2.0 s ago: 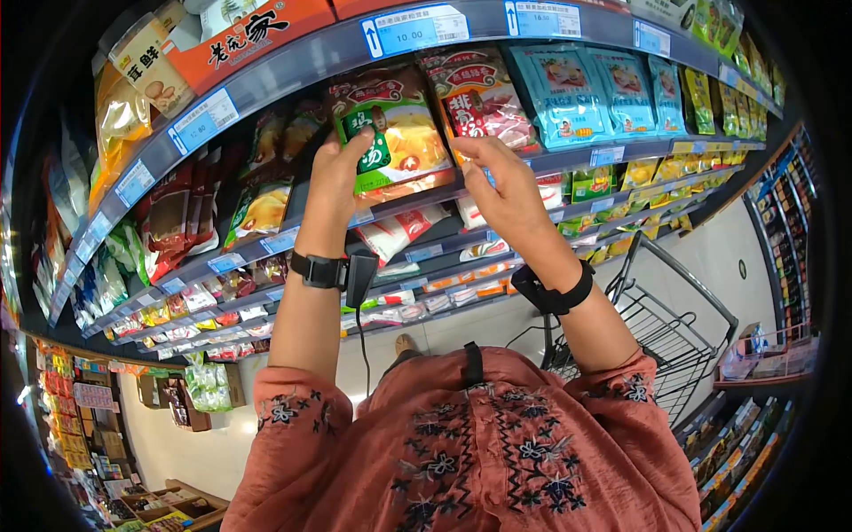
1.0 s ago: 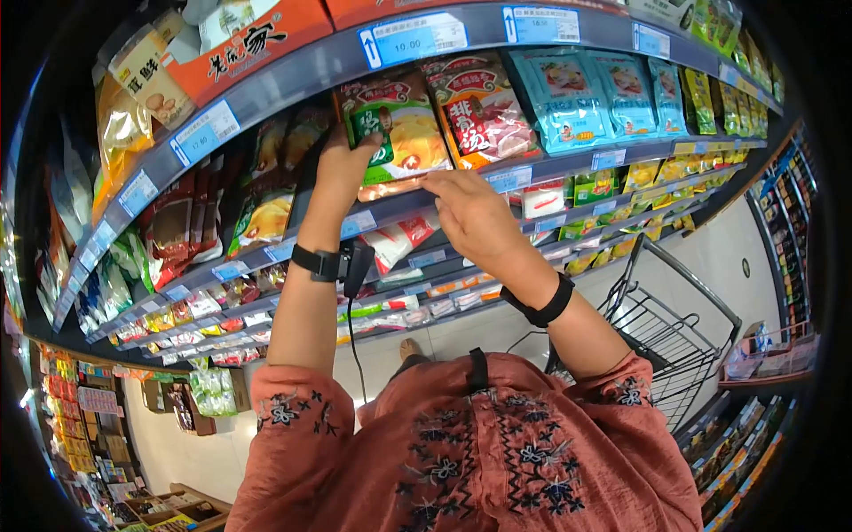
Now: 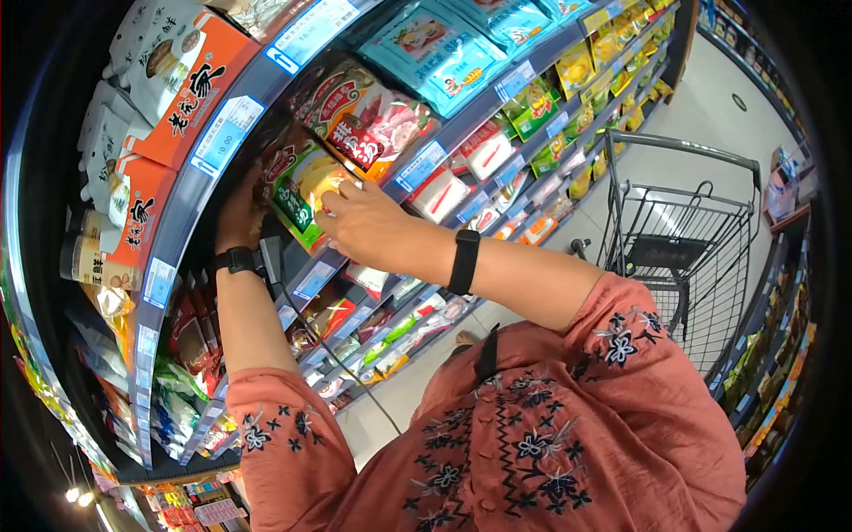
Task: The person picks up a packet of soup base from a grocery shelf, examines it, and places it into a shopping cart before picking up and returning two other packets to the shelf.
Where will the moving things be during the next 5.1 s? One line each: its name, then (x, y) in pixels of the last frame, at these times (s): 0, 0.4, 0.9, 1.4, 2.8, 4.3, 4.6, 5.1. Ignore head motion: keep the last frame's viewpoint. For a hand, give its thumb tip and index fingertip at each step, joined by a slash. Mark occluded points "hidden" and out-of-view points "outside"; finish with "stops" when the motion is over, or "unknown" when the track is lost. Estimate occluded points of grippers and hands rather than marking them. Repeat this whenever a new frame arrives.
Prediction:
green and brown chicken soup base packet: (306, 186) (304, 184) (303, 184) (294, 180) (291, 162) (290, 173) stops
left hand: (255, 166)/(263, 167) (262, 201)/(259, 167) (260, 188)/(260, 163) (249, 187)/(245, 160) (312, 187)/(257, 167) (248, 243)/(223, 236) (258, 245)/(230, 240) (235, 239)/(218, 231)
right hand: (336, 242)/(329, 222) (333, 247)/(333, 222) (331, 245)/(333, 220) (319, 236)/(323, 213) (317, 225)/(324, 206) (371, 284)/(369, 267) (386, 280)/(386, 262) (396, 284)/(397, 266)

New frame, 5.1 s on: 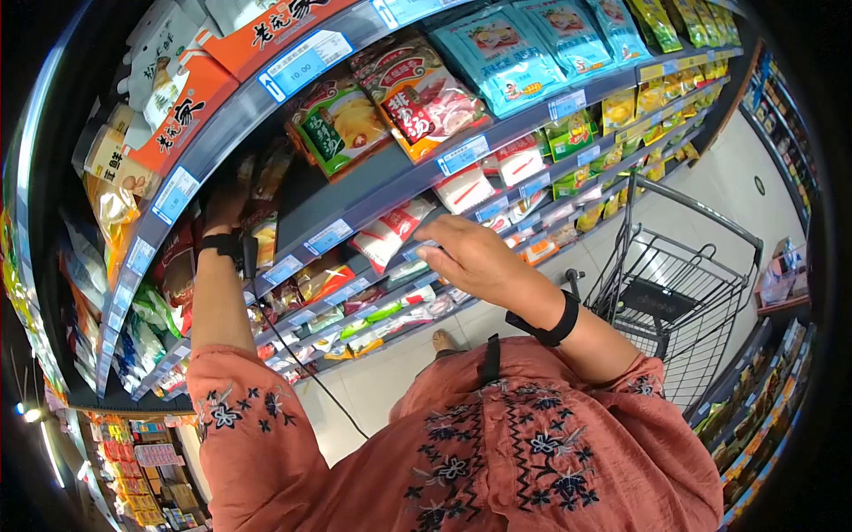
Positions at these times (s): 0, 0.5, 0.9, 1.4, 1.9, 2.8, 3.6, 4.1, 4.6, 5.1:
green and brown chicken soup base packet: (244, 176) (243, 214) (362, 216) (444, 250) (447, 266) (432, 267) (427, 276) (430, 280) (442, 254) (438, 274)
left hand: (253, 180)/(237, 168) (211, 238)/(218, 238) (363, 293)/(356, 284) (397, 235)/(403, 226) (409, 237)/(416, 228) (388, 240)/(402, 228) (371, 237)/(380, 235) (377, 235)/(381, 234) (422, 246)/(414, 218) (387, 242)/(404, 225)
right hand: (424, 255)/(427, 239) (382, 259)/(377, 244) (366, 241)/(351, 225) (465, 258)/(441, 237) (476, 207)/(456, 220) (460, 225)/(448, 209) (443, 231)/(435, 225) (431, 242)/(438, 246) (468, 201)/(452, 203) (440, 270)/(433, 249)

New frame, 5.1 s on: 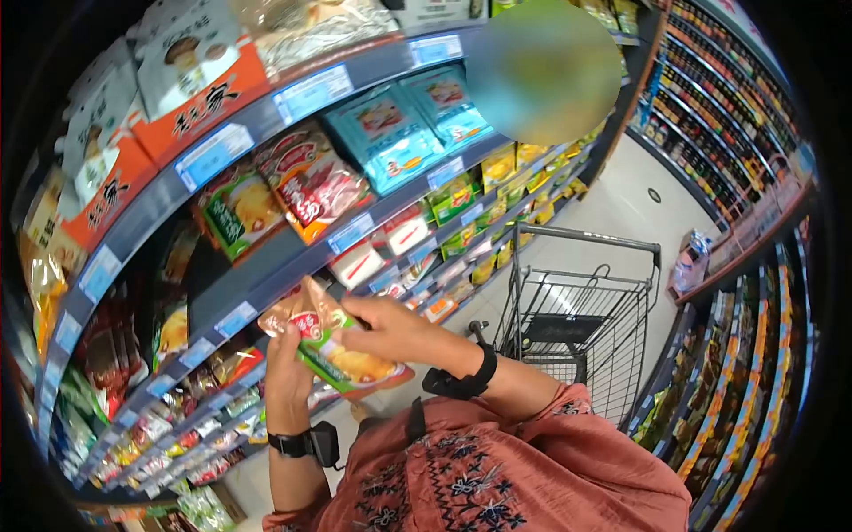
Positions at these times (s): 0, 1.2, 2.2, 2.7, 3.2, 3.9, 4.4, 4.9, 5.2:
green and brown chicken soup base packet: (338, 343) (339, 276) (325, 316) (327, 316) (336, 290) (313, 348) (316, 309) (309, 315) (300, 307)
left hand: (290, 320)/(304, 303) (289, 324)/(290, 302) (302, 328)/(302, 310) (325, 339)/(303, 308) (303, 327)/(287, 301) (291, 346)/(299, 332) (230, 290)/(233, 270) (316, 326)/(310, 298) (310, 324)/(292, 300)
right hand: (340, 340)/(331, 322) (374, 302)/(355, 263) (358, 321)/(343, 298) (358, 327)/(342, 302) (360, 304)/(351, 285) (376, 292)/(362, 259) (350, 301)/(340, 291) (333, 318)/(327, 301) (324, 303)/(316, 285)

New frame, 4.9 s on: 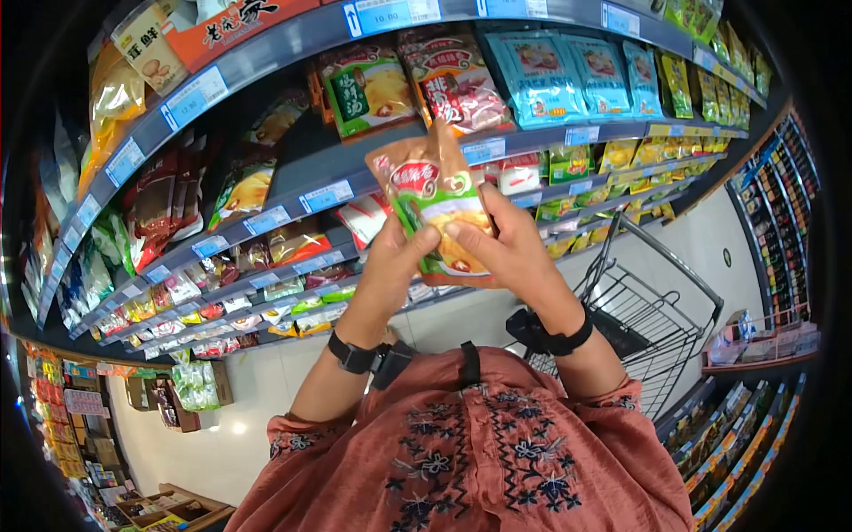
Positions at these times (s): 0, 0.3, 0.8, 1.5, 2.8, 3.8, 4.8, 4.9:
green and brown chicken soup base packet: (437, 209) (431, 198) (365, 123) (375, 100) (367, 82) (368, 103) stops
left hand: (435, 224)/(431, 196) (429, 220)/(413, 191) (357, 141)/(341, 128) (357, 109)/(346, 99) (365, 122)/(362, 77) (279, 168)/(265, 154) (286, 137)/(278, 118) (291, 131)/(275, 114)
right hand: (459, 222)/(454, 204) (455, 203)/(447, 184) (435, 170)/(434, 142) (398, 172)/(397, 142) (374, 138)/(384, 129) (432, 187)/(430, 175) (443, 236)/(440, 228) (441, 240)/(439, 233)

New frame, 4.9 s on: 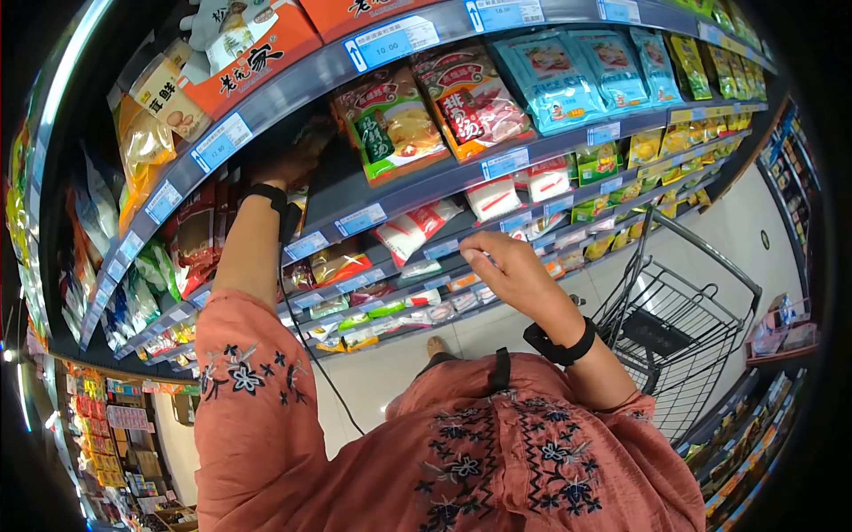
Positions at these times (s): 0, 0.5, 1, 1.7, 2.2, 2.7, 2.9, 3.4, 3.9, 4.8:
green and brown chicken soup base packet: (310, 138) (285, 138) (288, 182) (375, 249) (373, 258) (378, 271) (386, 264) (376, 282) (352, 277) (367, 266)
left hand: (320, 159)/(303, 143) (277, 172)/(277, 144) (252, 217)/(256, 213) (351, 276)/(362, 255) (354, 286)/(364, 262) (350, 298)/(369, 292) (354, 302)/(369, 310) (337, 283)/(325, 246) (330, 274)/(339, 261) (343, 268)/(345, 247)
right hand: (470, 256)/(468, 249) (476, 258)/(476, 254) (442, 230)/(420, 239) (415, 250)/(406, 226) (390, 278)/(393, 245) (389, 251)/(386, 235) (390, 246)/(387, 231) (382, 251)/(383, 245) (378, 211)/(358, 234) (379, 221)/(380, 219)

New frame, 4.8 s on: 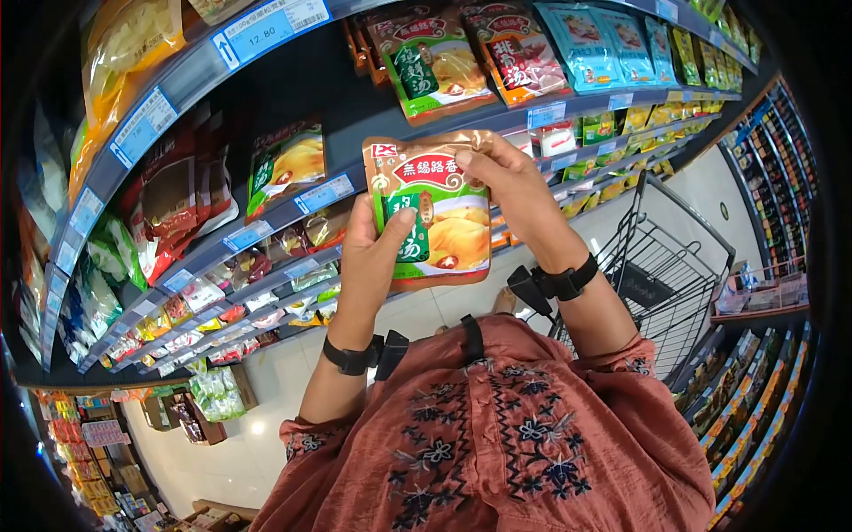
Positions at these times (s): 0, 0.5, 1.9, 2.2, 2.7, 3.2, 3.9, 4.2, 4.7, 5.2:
green and brown chicken soup base packet: (431, 210) (438, 214) (436, 188) (420, 104) (437, 59) (448, 59) (440, 67) (442, 63) (443, 69) (426, 67)
left hand: (411, 211)/(403, 189) (423, 222)/(413, 190) (409, 191)/(403, 166) (393, 115)/(383, 93) (414, 55)/(404, 43) (421, 64)/(408, 49) (397, 59)/(374, 67) (409, 57)/(391, 67) (391, 17)/(380, 34) (360, 41)/(359, 28)
right hand: (463, 155)/(455, 154) (472, 158)/(459, 154) (484, 183)/(472, 175) (498, 167)/(486, 143) (525, 148)/(517, 124) (500, 127)/(497, 96) (473, 134)/(474, 109) (474, 134)/(477, 112) (466, 130)/(471, 110) (464, 125)/(465, 115)

